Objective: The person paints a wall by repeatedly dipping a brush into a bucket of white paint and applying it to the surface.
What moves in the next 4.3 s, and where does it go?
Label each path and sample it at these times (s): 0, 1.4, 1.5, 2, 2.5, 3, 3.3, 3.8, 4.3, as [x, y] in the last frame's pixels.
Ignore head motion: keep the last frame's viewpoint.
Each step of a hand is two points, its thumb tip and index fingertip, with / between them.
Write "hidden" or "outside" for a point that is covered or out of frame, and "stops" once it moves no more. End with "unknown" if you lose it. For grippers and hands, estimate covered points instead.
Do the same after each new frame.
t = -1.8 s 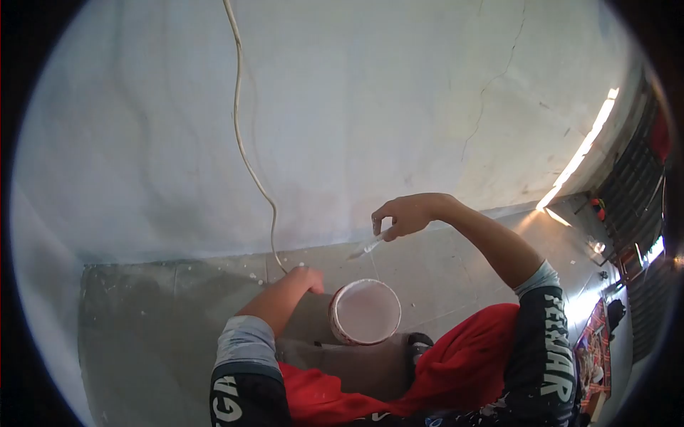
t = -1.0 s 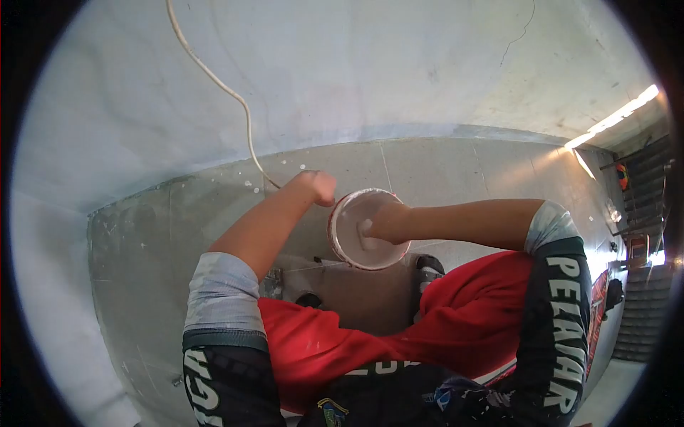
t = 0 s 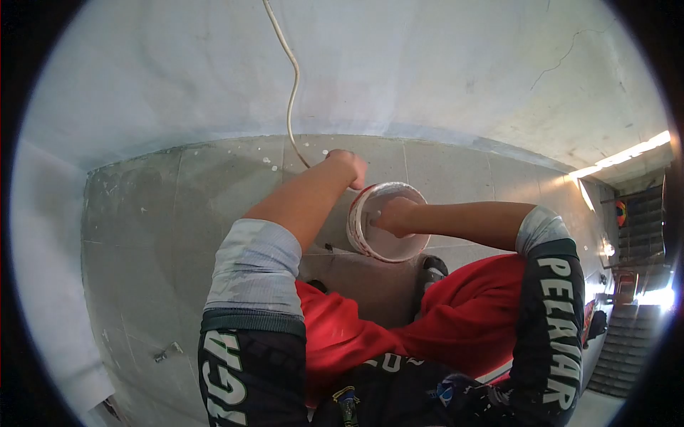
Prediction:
white paintbrush: [374, 220] [402, 217] [407, 217] [428, 203] [515, 75] hidden [572, 5] hidden [521, 69]
left hand: [349, 179]/[349, 174] [337, 184]/[337, 179] [338, 186]/[336, 181] [343, 186]/[338, 182] [346, 184]/[340, 178] [348, 181]/[343, 176] [356, 175]/[355, 174] stops
right hand: [396, 225]/[378, 224] [428, 206]/[434, 201] [436, 207]/[442, 205] [448, 201]/[452, 212] [535, 106]/[524, 110] unknown

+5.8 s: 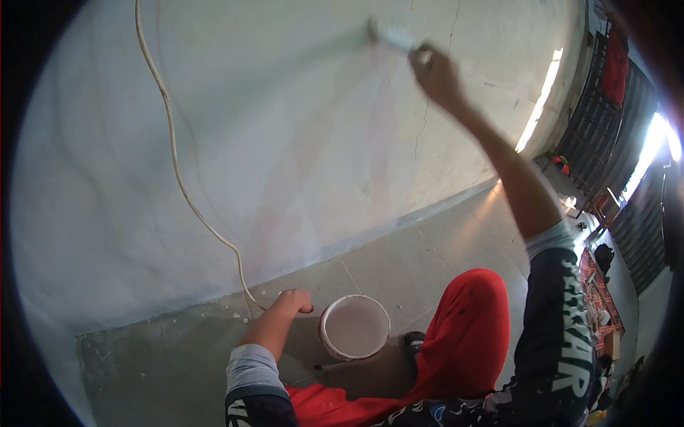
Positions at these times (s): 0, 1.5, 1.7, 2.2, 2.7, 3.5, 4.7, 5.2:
white paintbrush: [397, 38] [427, 60] [420, 105] [400, 199] [387, 233] [390, 235] [398, 47] [375, 228]
right hand: [410, 49]/[416, 51] [447, 61]/[451, 62] [463, 28]/[463, 27] [413, 199]/[414, 197] [398, 235]/[400, 228] [401, 239]/[403, 232] [408, 72]/[412, 66] [387, 231]/[387, 227]

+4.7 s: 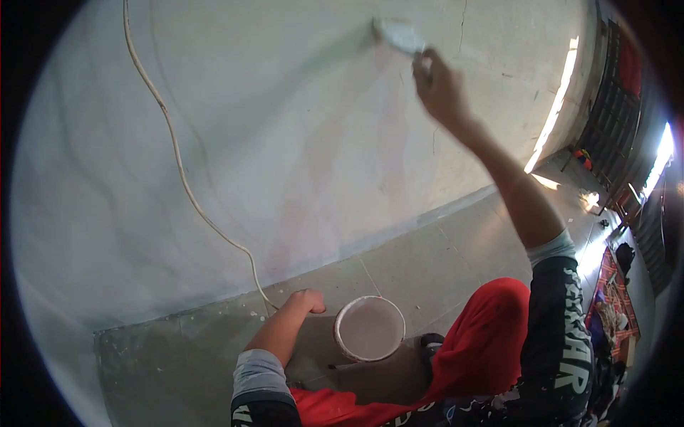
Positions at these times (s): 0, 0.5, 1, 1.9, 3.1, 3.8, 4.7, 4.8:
white paintbrush: [403, 38] [392, 228] [422, 86] [435, 197] [447, 112] [450, 94] [443, 121] [432, 183]
left hand: [316, 305]/[314, 302] [319, 305]/[319, 303] [327, 305]/[323, 302] [340, 309]/[346, 325] [368, 273]/[358, 279] [359, 286]/[354, 292] [369, 283]/[360, 291] [368, 283]/[361, 291]
right hand: [416, 64]/[420, 58] [404, 231]/[405, 227] [447, 95]/[450, 92] [447, 197]/[446, 195] [466, 110]/[463, 107] [464, 109]/[463, 108] [454, 136]/[454, 136] [445, 183]/[445, 184]

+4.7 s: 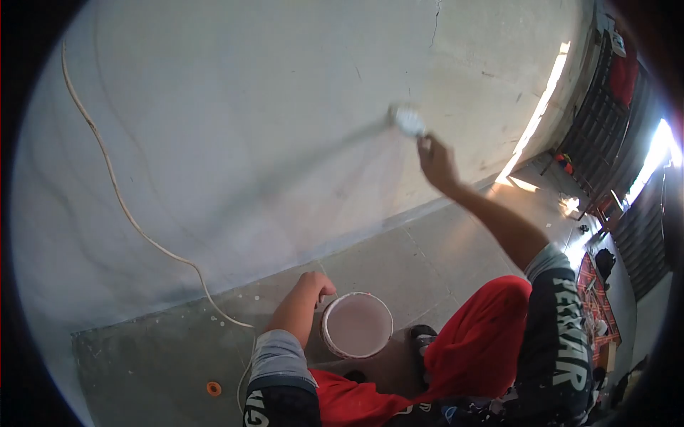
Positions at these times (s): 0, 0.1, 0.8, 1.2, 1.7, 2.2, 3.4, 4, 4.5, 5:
white paintbrush: [409, 122] [396, 189] [389, 211] [385, 223] [375, 274] [349, 329] [359, 318] [391, 314] [419, 223] [413, 224]
left hand: [328, 291]/[320, 298] [327, 290]/[320, 298] [339, 298]/[331, 304] [342, 296]/[334, 301] [339, 306]/[331, 309] [334, 303]/[328, 307] [338, 295]/[331, 302] [332, 285]/[329, 294] [327, 280]/[322, 285] [384, 323]/[369, 320]
right hand: [422, 138]/[422, 138] [410, 189]/[411, 189] [438, 40]/[434, 35] [394, 222]/[398, 221] [390, 264]/[392, 258] [365, 329]/[360, 328] [376, 304]/[384, 306] [410, 299]/[417, 310] [436, 233]/[435, 244] [420, 234]/[420, 242]

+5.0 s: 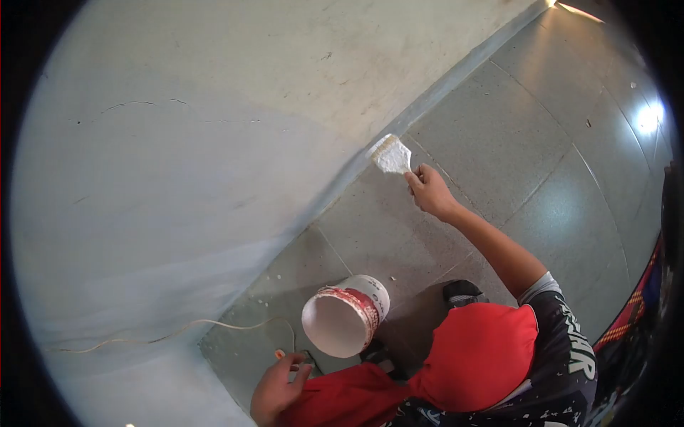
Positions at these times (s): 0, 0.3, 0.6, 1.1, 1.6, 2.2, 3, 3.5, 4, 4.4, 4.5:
white paintbrush: [393, 157] [384, 146] [387, 153] [396, 161] [393, 159] [392, 162] [390, 157] [386, 153] [382, 155] stops
right hand: [408, 172]/[414, 181] [396, 161]/[405, 168] [403, 171]/[411, 176] [408, 173]/[413, 178] [403, 170]/[409, 177] [402, 172]/[409, 180] [400, 168]/[405, 177] [397, 162]/[403, 172] [393, 166]/[399, 174] [399, 172]/[404, 182] [398, 168]/[404, 176]

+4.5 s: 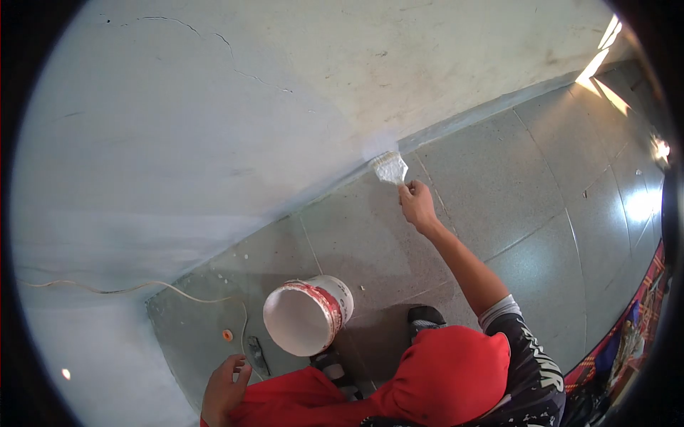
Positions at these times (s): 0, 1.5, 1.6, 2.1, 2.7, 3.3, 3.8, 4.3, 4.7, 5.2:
white paintbrush: [391, 170] [372, 165] [376, 174] [286, 8] [391, 182] [393, 167] [398, 104] [417, 161] [421, 85] [420, 153]
left hand: [247, 366]/[242, 356] [251, 386]/[247, 364] [254, 389]/[250, 365] [259, 384]/[257, 362] [267, 366]/[262, 348] [274, 351]/[270, 336] [277, 352]/[272, 335] [278, 349]/[273, 332] [281, 342]/[277, 327] [280, 341]/[276, 326]
right hand: [401, 182]/[404, 192] [385, 173]/[388, 186] [385, 183]/[387, 193] [346, 30]/[346, 69] [400, 192]/[401, 205] [397, 176]/[399, 191] [419, 136]/[411, 149] [423, 167]/[423, 179] [442, 116]/[433, 130] [429, 163]/[427, 177]

